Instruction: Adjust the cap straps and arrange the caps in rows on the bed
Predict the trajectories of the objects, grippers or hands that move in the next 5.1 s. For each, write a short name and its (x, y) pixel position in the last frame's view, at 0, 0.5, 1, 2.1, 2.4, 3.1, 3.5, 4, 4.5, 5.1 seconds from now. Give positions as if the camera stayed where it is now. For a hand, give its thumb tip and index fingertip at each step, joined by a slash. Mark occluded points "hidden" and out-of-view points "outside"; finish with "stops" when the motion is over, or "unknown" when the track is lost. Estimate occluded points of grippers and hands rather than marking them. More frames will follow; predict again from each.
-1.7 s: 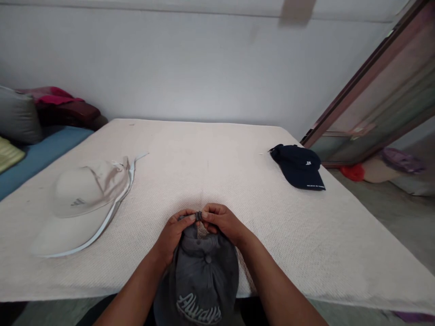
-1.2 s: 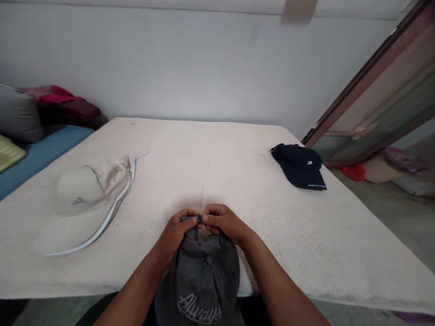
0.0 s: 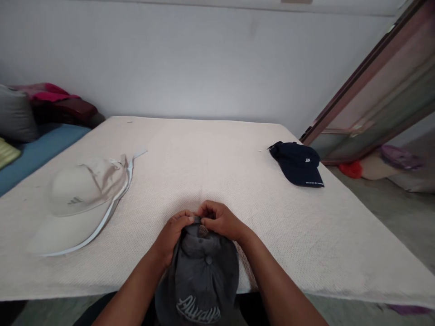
left hand: (196, 219)/(194, 222) (198, 217)/(197, 218) (189, 214)/(189, 217) (199, 224)/(198, 217) (198, 222)/(197, 219) (199, 223)/(194, 224) (203, 227)/(198, 226) stops
right hand: (203, 222)/(199, 218) (203, 220)/(197, 214) (209, 225)/(202, 216) (208, 213)/(206, 211) (211, 214)/(208, 212) (203, 222)/(206, 223) (206, 228)/(208, 227) (210, 229)/(209, 228) (210, 229)/(211, 229) (206, 227)/(208, 225)

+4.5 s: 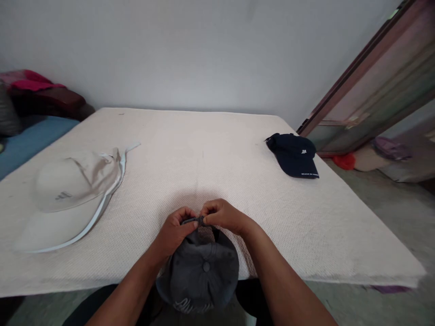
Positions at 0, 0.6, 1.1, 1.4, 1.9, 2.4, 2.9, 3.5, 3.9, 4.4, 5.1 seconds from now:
left hand: (200, 222)/(197, 218) (200, 221)/(197, 218) (199, 220)/(196, 218) (198, 218)/(195, 217) (196, 219)/(195, 218) (192, 217)/(192, 222) (196, 216)/(197, 214) (197, 217)/(197, 215) stops
right hand: (205, 221)/(207, 221) (202, 220)/(203, 218) (202, 221)/(203, 215) (202, 219)/(202, 212) (202, 217)/(203, 212) (200, 214)/(202, 209) (199, 215)/(202, 212) (205, 216)/(208, 213) stops

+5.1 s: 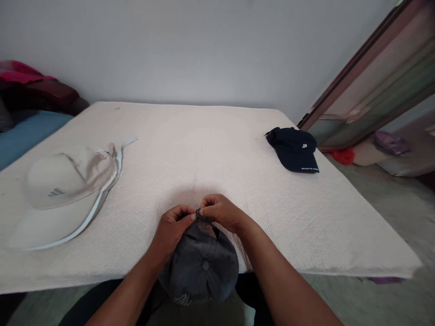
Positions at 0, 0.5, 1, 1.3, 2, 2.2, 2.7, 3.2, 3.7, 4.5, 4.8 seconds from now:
left hand: (197, 215)/(196, 213) (198, 214)/(195, 209) (199, 219)/(198, 217) (196, 216)/(194, 215) (197, 215)/(196, 217) (198, 216)/(198, 218) (199, 218)/(198, 219) (199, 217)/(198, 217) (200, 219)/(200, 218) (199, 219)/(197, 220) (196, 221)/(194, 224)
right hand: (202, 214)/(205, 212) (198, 213)/(202, 213) (203, 197)/(206, 201) (200, 206)/(205, 208) (200, 214)/(201, 211) (200, 215)/(201, 212) (203, 218)/(199, 217) (202, 216)/(201, 214) (205, 219)/(202, 218) (203, 219)/(201, 217) (202, 221)/(195, 217)

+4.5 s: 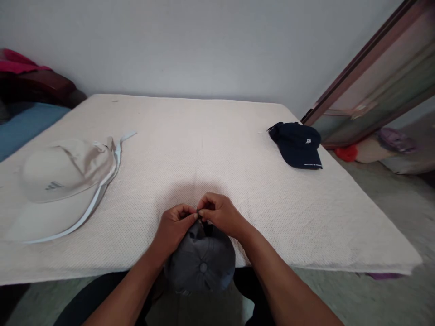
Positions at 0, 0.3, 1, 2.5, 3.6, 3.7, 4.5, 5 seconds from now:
gray cap with "Always" lettering: (200, 259) (200, 259) (200, 260) (204, 259) (170, 201) (168, 199) (259, 132) (258, 138)
left hand: (199, 213)/(197, 215) (196, 216)/(194, 219) (196, 219)/(193, 223) (199, 213)/(197, 217) (139, 188)/(142, 175) (133, 186)/(136, 170) (179, 182)/(187, 179) (179, 186)/(180, 184)
right hand: (203, 214)/(201, 212) (202, 216)/(196, 211) (202, 222)/(195, 215) (202, 223)/(200, 213) unknown

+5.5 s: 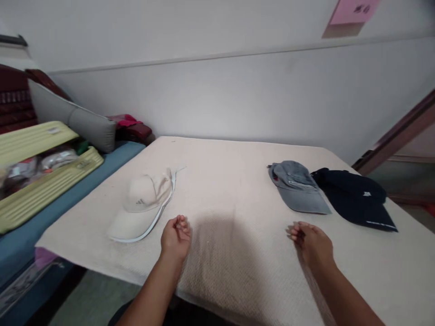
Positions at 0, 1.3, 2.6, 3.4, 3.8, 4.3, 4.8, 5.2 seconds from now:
beige cap with striped logo: (140, 206) (134, 197) (223, 256) (227, 299) (225, 297) (226, 300) (222, 299) (222, 301)
left hand: (183, 219)/(180, 217) (138, 212)/(141, 209) (195, 218)/(212, 221) (222, 260)/(227, 255) (219, 243)/(223, 244) (223, 245)/(225, 245) (218, 244)/(219, 245) (219, 246)/(220, 249)
right hand: (296, 224)/(300, 223) (227, 236)/(227, 234) (264, 264)/(250, 244) (257, 229)/(248, 233) (256, 224)/(248, 227) (241, 242)/(238, 250) (239, 252)/(237, 257) (238, 256)/(234, 261)

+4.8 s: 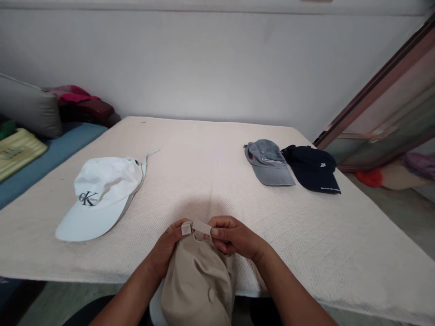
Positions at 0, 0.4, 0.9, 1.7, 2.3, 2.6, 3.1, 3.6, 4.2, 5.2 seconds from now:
beige cap with striped logo: (196, 279) (196, 281) (197, 282) (199, 286) (198, 287) (198, 287) (198, 287) (198, 290) (199, 291) (202, 295)
left hand: (191, 227)/(192, 228) (192, 229)/(194, 231) (195, 233)/(194, 235) (201, 235)/(201, 237) (200, 232)/(205, 234) (199, 233)/(203, 234) (199, 241)/(204, 232) (203, 245)/(205, 240) (203, 247)/(204, 238) (208, 249)/(211, 243)
right hand: (212, 232)/(211, 237) (211, 236)/(208, 241) (210, 235)/(210, 244) (206, 231)/(209, 237) (204, 231)/(202, 229) (205, 231)/(203, 230) (211, 235)/(217, 239) (212, 238)/(219, 243) (210, 240)/(215, 245) (208, 248)/(201, 239)

